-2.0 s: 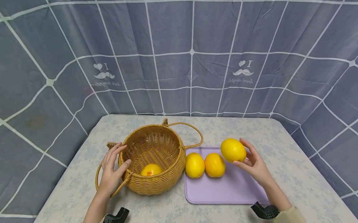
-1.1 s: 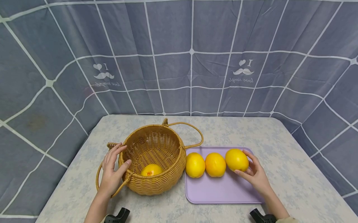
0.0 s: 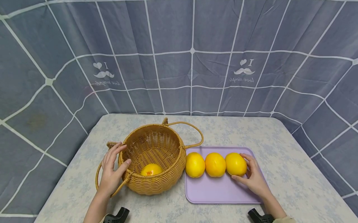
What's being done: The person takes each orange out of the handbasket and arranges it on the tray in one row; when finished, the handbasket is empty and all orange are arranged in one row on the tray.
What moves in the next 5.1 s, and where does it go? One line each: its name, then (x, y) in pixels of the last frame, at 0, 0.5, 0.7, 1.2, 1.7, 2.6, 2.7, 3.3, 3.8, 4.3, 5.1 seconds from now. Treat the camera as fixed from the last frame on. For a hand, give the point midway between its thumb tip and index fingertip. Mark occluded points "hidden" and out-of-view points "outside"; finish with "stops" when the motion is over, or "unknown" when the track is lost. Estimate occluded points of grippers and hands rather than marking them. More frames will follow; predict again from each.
right hand: (235, 165) (235, 164) (236, 163) (239, 160) (237, 144) (179, 120) (172, 120) (147, 126) (142, 133) (140, 149) (143, 167)

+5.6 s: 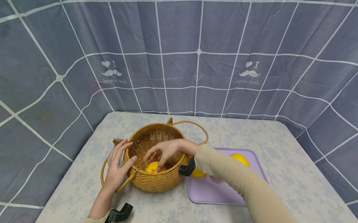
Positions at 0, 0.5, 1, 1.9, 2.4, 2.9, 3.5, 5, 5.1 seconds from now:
yellow orange: (155, 170) (155, 168) (154, 168) (154, 167) (151, 164) (152, 155) (174, 142) (249, 143) (251, 144)
right hand: (148, 166) (148, 166) (148, 168) (147, 166) (146, 162) (149, 152) (175, 138) (256, 144) (259, 145)

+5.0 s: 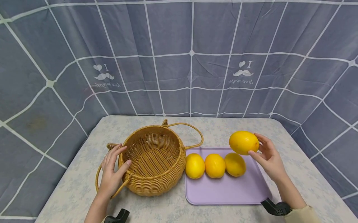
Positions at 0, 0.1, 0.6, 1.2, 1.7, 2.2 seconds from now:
yellow orange: (244, 142) (246, 144) (253, 149) (257, 154) (256, 158) (256, 160)
right hand: (251, 143) (253, 144) (260, 151) (263, 156) (262, 158) (259, 160)

